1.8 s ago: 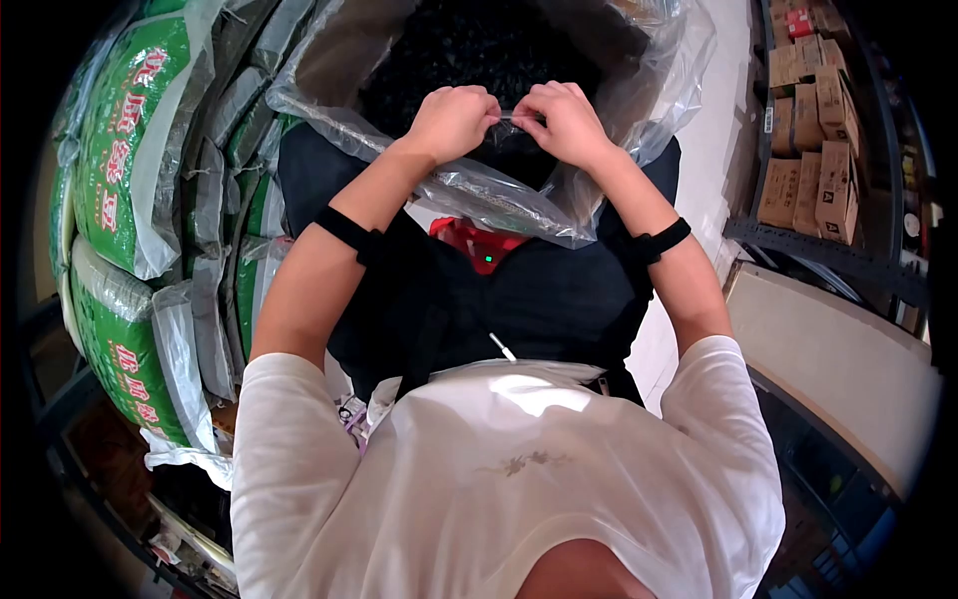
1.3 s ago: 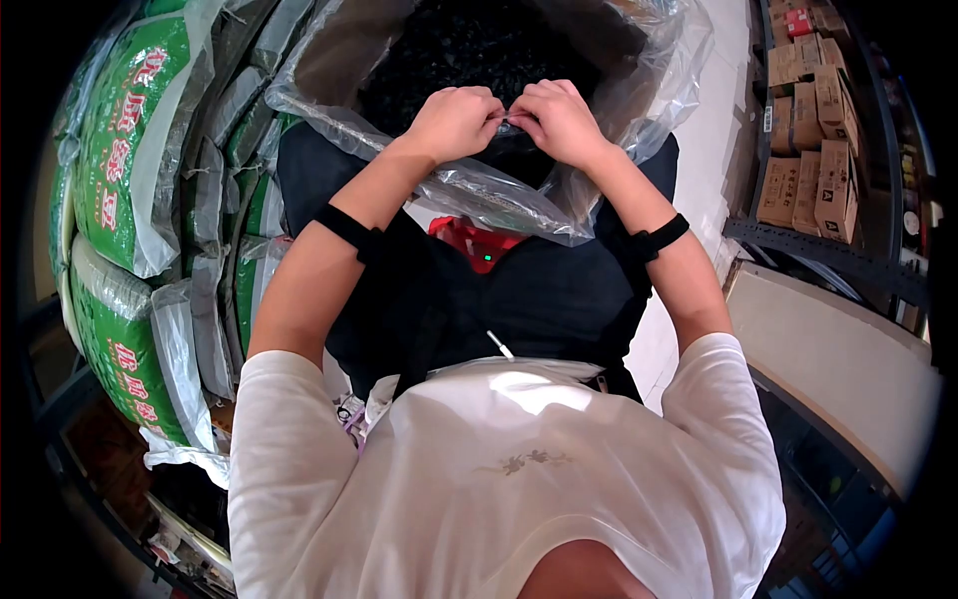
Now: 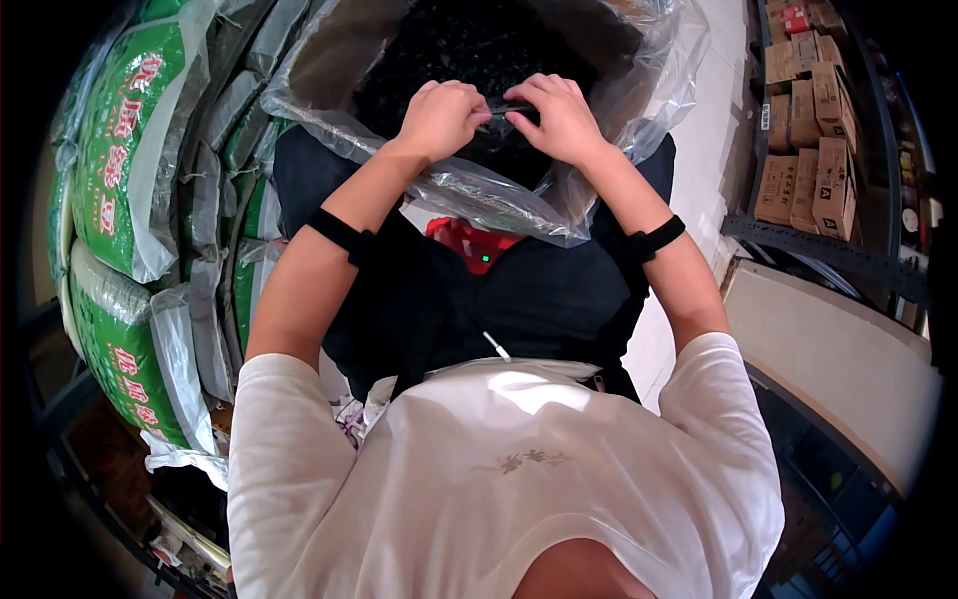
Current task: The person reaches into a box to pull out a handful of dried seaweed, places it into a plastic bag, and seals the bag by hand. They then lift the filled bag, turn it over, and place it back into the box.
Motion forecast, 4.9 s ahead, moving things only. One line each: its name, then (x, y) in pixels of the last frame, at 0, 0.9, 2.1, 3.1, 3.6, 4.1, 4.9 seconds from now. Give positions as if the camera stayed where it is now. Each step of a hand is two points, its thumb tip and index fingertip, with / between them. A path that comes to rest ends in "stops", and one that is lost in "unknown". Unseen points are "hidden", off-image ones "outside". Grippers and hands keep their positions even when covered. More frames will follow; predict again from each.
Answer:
clear plastic bag of dried seaweed: (500, 139) (498, 143) (534, 27) (481, 51) (482, 48) (502, 54) (520, 10)
left hand: (485, 115)/(479, 111) (486, 115)/(485, 110) (415, 27)/(409, 30) (255, 14)/outside (282, 11)/outside (390, 18)/outside (317, 4)/(358, 5)
right hand: (515, 107)/(516, 99) (512, 117)/(511, 110) (665, 23)/(657, 20) (631, 37)/(616, 31) (626, 21)/(578, 17) (632, 33)/(589, 11) (667, 3)/(636, 4)

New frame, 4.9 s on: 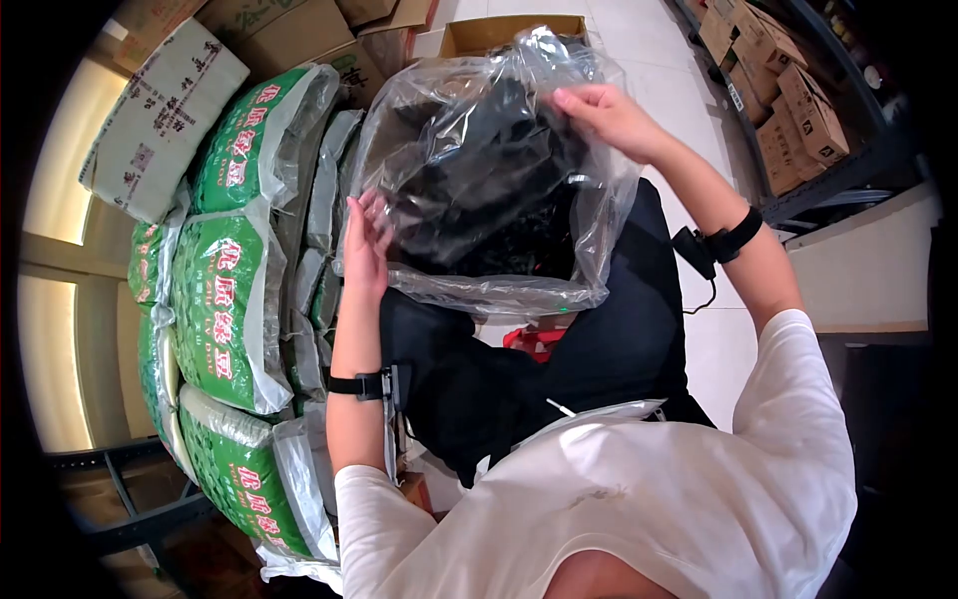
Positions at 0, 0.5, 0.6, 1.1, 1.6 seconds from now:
clear plastic bag of dried seaweed: (476, 157) (541, 235) (548, 239) (564, 216) (587, 202)
left hand: (348, 198)/(375, 189) (429, 230)/(416, 232) (429, 235)/(416, 240) stops
right hand: (556, 95)/(544, 105) (597, 214)/(573, 213) (597, 220)/(579, 222) (665, 190)/(648, 187) (683, 209)/(678, 203)

